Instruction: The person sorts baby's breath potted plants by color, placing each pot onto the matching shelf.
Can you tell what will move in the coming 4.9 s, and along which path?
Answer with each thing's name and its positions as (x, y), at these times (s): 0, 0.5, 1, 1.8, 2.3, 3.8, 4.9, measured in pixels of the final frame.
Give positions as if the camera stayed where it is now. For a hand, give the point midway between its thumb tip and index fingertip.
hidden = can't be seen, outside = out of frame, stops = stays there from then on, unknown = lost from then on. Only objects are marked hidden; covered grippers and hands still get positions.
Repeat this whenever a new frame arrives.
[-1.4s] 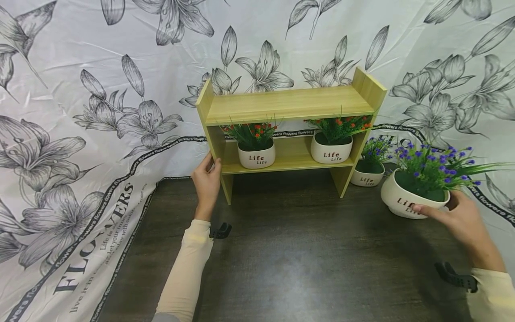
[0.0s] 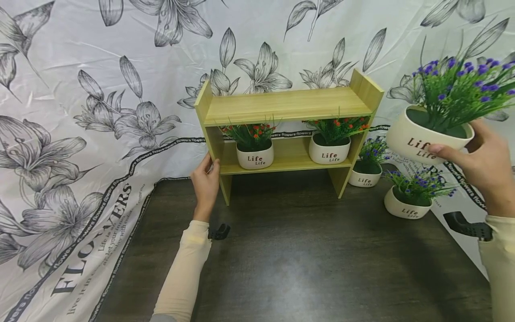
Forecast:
white pot of purple baby's breath: (435, 123) (405, 96) (355, 82) (276, 73) (240, 80) (230, 88) (230, 88)
right hand: (437, 134) (407, 113) (357, 93) (284, 77) (247, 82) (238, 87) (287, 92)

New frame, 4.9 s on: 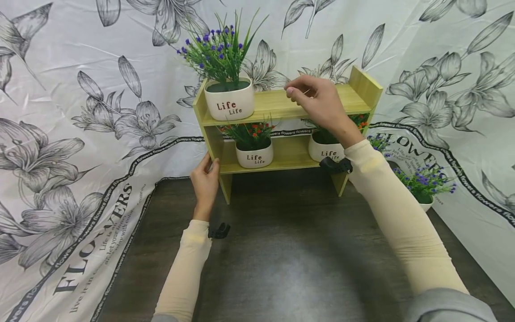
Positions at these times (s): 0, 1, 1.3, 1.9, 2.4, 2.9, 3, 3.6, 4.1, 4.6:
right hand: (285, 88) (339, 95) (357, 103) (386, 118) (418, 130) (438, 145) (443, 149) (459, 170) (454, 187) (455, 189)

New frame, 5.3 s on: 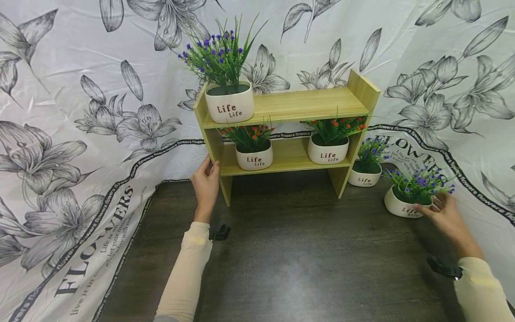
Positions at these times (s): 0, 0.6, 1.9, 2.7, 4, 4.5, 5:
white pot of purple baby's breath: (411, 196) (411, 194) (407, 196) (410, 189) (421, 159) (428, 143) (426, 130)
right hand: (423, 193) (414, 194) (402, 196) (408, 195) (428, 163) (437, 148) (436, 134)

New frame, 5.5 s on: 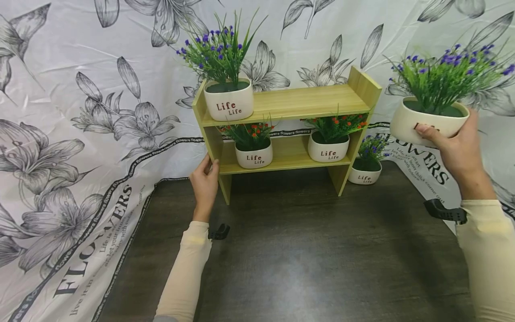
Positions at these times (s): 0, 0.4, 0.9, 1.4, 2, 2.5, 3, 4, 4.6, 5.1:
white pot of purple baby's breath: (432, 110) (430, 94) (420, 80) (394, 73) (379, 66) (345, 63) (317, 66) (290, 75) (288, 80) (287, 80)
right hand: (435, 115) (433, 101) (423, 86) (396, 78) (380, 69) (347, 66) (319, 69) (293, 80) (291, 85) (293, 79)

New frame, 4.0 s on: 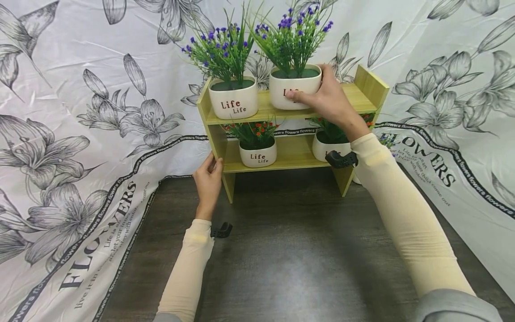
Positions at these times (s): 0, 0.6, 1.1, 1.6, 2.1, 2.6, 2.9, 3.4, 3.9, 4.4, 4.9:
white pot of purple baby's breath: (360, 174) (360, 174) (360, 174) (360, 174) (360, 174) (360, 174) (360, 174) (360, 174) (360, 174) (376, 164) (374, 165)
right hand: (298, 79) (296, 84) (298, 78) (316, 64) (346, 75) (384, 88) (401, 106) (409, 141) (394, 160) (382, 165) (378, 169)

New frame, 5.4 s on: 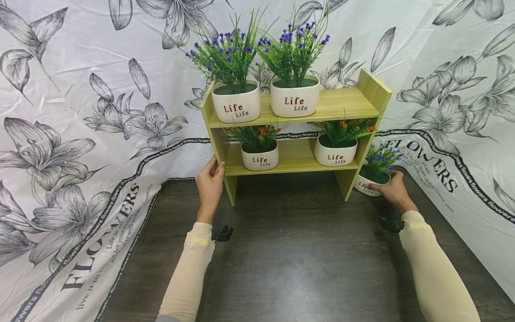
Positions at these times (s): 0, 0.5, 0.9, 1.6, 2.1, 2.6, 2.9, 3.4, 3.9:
white pot of purple baby's breath: (375, 174) (375, 175) (380, 175) (396, 154) (400, 143) (411, 126) (420, 116) (431, 93) (438, 74)
right hand: (380, 177) (380, 177) (385, 179) (401, 158) (408, 144) (420, 130) (427, 122) (437, 98) (443, 77)

